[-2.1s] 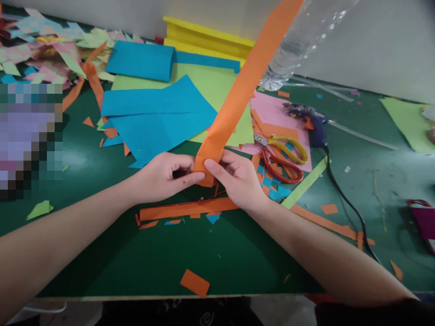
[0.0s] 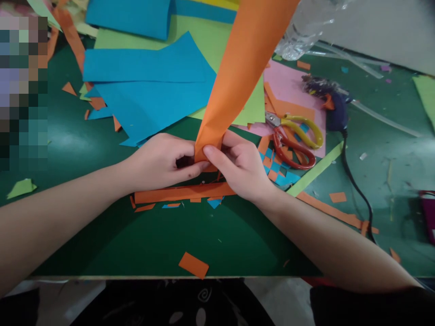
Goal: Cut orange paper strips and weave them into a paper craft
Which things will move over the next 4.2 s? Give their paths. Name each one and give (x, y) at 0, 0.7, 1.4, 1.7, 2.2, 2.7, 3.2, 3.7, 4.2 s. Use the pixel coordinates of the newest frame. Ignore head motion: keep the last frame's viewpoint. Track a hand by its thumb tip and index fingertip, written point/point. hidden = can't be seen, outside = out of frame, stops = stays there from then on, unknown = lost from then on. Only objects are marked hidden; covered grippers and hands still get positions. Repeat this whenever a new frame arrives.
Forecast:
long wide orange paper strip: (237, 75) (235, 81) (231, 90) (231, 91) (231, 89) (232, 82) (245, 71) (258, 66) (263, 67)
left hand: (208, 165)/(193, 172) (207, 165)/(192, 172) (206, 164)/(191, 171) (207, 165)/(191, 172) (204, 164)/(190, 171) (207, 157)/(189, 169) (209, 157)/(187, 168) (209, 147)/(188, 166) (211, 149)/(185, 171)
right hand: (204, 146)/(203, 156) (203, 147)/(202, 156) (203, 147)/(207, 159) (203, 148)/(207, 159) (203, 147)/(206, 158) (205, 142)/(196, 144) (207, 139)/(198, 143) (207, 137)/(201, 152) (217, 129)/(213, 148)

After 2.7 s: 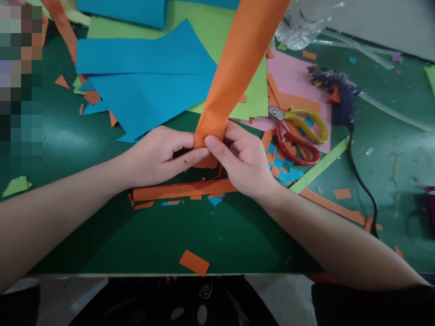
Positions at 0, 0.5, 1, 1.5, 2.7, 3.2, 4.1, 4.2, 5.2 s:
long wide orange paper strip: (234, 71) (248, 58) (263, 52) (268, 53) (265, 40) (207, 32) (201, 67) (201, 74) (233, 57)
left hand: (207, 153)/(189, 165) (210, 152)/(186, 164) (209, 143)/(187, 163) (211, 144)/(184, 167) (207, 142)/(193, 163) (212, 151)/(193, 164) (205, 130)/(191, 153) (205, 132)/(191, 153) (208, 135)/(187, 155)
right hand: (205, 137)/(196, 139) (207, 133)/(197, 138) (207, 131)/(201, 147) (217, 122)/(213, 143) (210, 139)/(201, 139) (210, 140)/(209, 133) (199, 148)/(220, 163) (202, 146)/(220, 162) (208, 132)/(223, 149)

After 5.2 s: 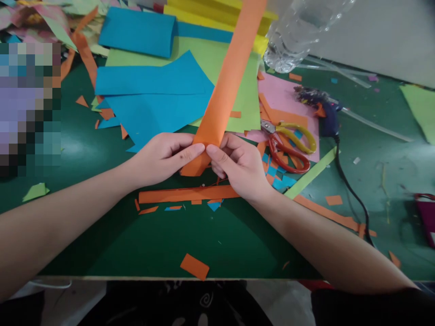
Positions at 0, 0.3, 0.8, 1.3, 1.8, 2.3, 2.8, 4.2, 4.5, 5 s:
long wide orange paper strip: (226, 87) (215, 89) (212, 91) (211, 95) (211, 98) (211, 103) (212, 108) (218, 100) (217, 96) (225, 92)
left hand: (207, 146)/(189, 164) (207, 149)/(187, 166) (206, 152)/(193, 167) (206, 154)/(191, 167) (207, 154)/(200, 166) (207, 155)/(204, 166) (207, 156)/(199, 166) unknown
right hand: (207, 145)/(221, 158) (208, 146)/(221, 159) (208, 145)/(217, 159) (206, 146)/(210, 158) (204, 148)/(204, 157) (205, 150)/(200, 156) (204, 149)/(198, 154) (206, 145)/(201, 153) (209, 144)/(204, 154) (209, 141)/(212, 152)

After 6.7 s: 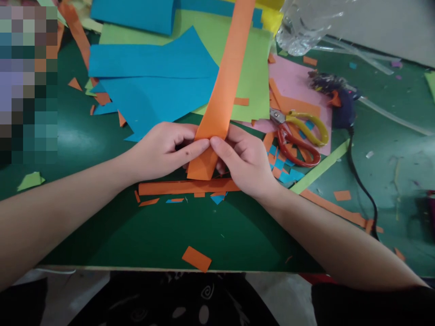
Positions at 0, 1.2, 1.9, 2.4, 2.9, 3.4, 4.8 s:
long wide orange paper strip: (227, 83) (222, 100) (221, 105) (221, 105) (226, 91) (230, 73) (269, 76)
right hand: (209, 137)/(204, 143) (207, 138)/(202, 144) (208, 138)/(204, 147) (208, 137)/(205, 147) (210, 136)/(210, 146) (209, 135)/(214, 154) (214, 131)/(214, 138)

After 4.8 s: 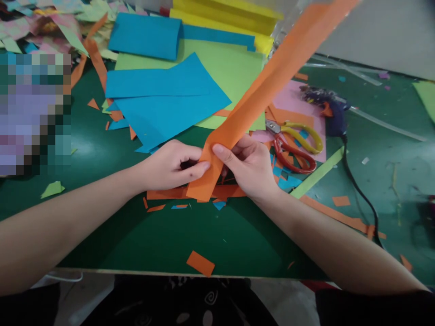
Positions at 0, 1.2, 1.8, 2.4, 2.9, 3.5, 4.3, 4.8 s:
long wide orange paper strip: (259, 99) (259, 108) (248, 111) (251, 106) (247, 113) (241, 120) stops
left hand: (206, 165)/(186, 172) (212, 174)/(189, 178) (210, 171)/(184, 175) stops
right hand: (214, 144)/(215, 149) (227, 132)/(224, 141) (220, 137)/(217, 144) (218, 137)/(216, 146) (214, 140)/(215, 149) stops

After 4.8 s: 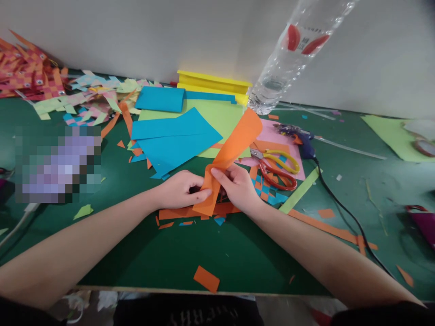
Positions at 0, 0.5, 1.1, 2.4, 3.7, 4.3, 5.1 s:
long wide orange paper strip: (229, 154) (228, 155) (227, 155) (227, 156) (230, 153) (223, 160) (229, 157)
right hand: (211, 168)/(213, 174) (210, 168)/(212, 176) (210, 169)/(211, 177) (210, 170)/(211, 177) (221, 161)/(219, 182) (228, 157)/(224, 179) (218, 162)/(216, 171)

